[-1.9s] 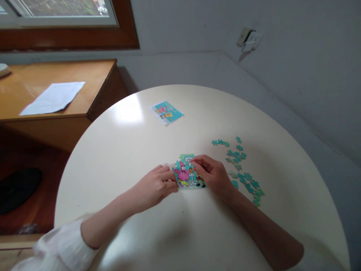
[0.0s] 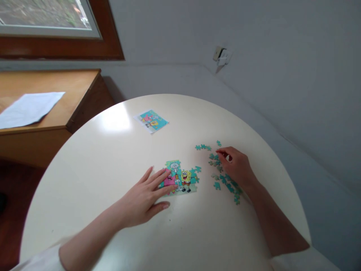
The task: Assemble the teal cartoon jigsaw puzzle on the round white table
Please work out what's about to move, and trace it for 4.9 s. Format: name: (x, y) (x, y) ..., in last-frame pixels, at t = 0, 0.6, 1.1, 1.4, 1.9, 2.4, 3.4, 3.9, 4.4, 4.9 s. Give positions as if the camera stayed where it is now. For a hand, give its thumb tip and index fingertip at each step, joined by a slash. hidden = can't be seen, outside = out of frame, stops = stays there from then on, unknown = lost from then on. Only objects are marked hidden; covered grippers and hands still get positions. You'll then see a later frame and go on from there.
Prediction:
teal jigsaw piece: hidden hidden hidden hidden (223, 158) (222, 157) (220, 156) (220, 153) (182, 161) (181, 166)
left hand: (166, 204)/(177, 187) (162, 196)/(176, 187) stops
right hand: (219, 153)/(215, 154) (211, 157)/(211, 153) (210, 157)/(210, 154) (216, 152)/(214, 153) (230, 150)/(227, 150) (224, 152)/(218, 146) (219, 152)/(222, 151) (218, 151)/(220, 153) (184, 160)/(182, 161) (183, 166)/(183, 168)

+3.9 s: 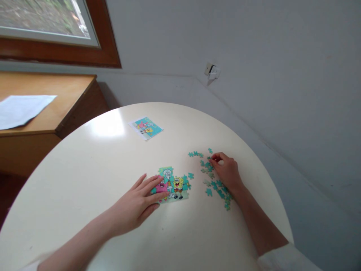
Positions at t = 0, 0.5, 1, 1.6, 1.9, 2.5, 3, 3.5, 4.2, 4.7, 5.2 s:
teal jigsaw piece: (211, 160) (175, 167) (174, 173) stops
right hand: (210, 158)/(211, 160) (177, 167)/(176, 167) (176, 173)/(176, 175) (177, 173)/(178, 174) (177, 173)/(177, 174) (177, 173)/(178, 174) (177, 173)/(179, 173) (180, 175)/(179, 173) (181, 175)/(178, 174) (179, 176)/(177, 175) (183, 169)/(182, 169)

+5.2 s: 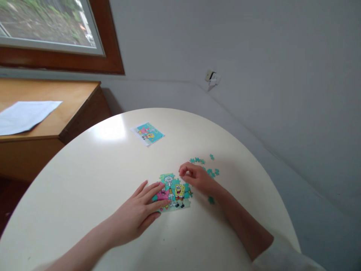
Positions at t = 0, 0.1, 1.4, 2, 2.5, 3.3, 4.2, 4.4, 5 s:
teal jigsaw piece: hidden hidden (219, 192) (219, 192) (218, 191) (213, 181) (194, 187) (196, 188) (193, 191)
right hand: (184, 176)/(183, 176) (198, 165)/(199, 165) (218, 193)/(223, 189) (222, 199)/(218, 192) (222, 197)/(221, 193) (210, 183)/(216, 183) (193, 186)/(194, 186) (195, 184)/(192, 186) (193, 189)/(192, 191)

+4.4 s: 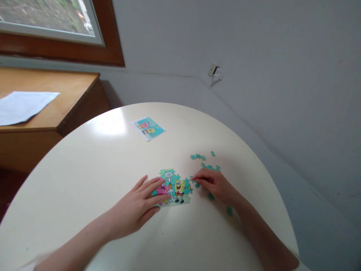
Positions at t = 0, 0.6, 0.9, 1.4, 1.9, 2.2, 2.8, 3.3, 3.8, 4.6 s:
right hand: (195, 180)/(192, 182) (193, 185)/(192, 187) (192, 186)/(192, 188) (193, 187)/(192, 188) (193, 183)/(196, 184) (199, 172)/(200, 174) (193, 179)/(195, 179) (192, 181)/(195, 179) (193, 181)/(195, 179) (197, 172)/(192, 169)

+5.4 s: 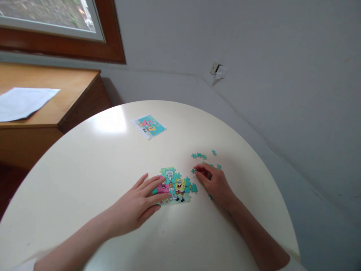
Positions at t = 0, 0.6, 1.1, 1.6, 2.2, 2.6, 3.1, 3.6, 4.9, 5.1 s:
teal jigsaw piece: (194, 171) (194, 169) (192, 168) (186, 173) (188, 173) (190, 173) (192, 178) (192, 179) stops
right hand: (196, 172)/(194, 171) (195, 172)/(194, 169) (195, 172)/(192, 167) (189, 176)/(184, 172) (192, 174)/(185, 171) (194, 175)/(187, 170) (195, 180)/(191, 176) (195, 181)/(191, 177) (193, 180)/(191, 182) (192, 180)/(191, 183)

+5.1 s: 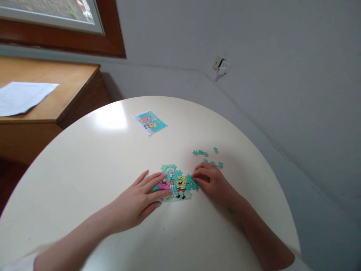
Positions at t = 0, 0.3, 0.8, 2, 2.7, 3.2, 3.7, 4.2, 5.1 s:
pale green jigsaw piece: hidden hidden hidden (206, 170) (205, 171) (202, 173) (199, 182) (193, 190) (193, 193)
right hand: (194, 178)/(192, 180) (200, 173)/(195, 175) (205, 172)/(198, 176) (205, 172)/(206, 170) (206, 169)/(201, 165) (202, 173)/(204, 174) (200, 179)/(197, 180) (197, 187)/(194, 191) (194, 192)/(193, 196)

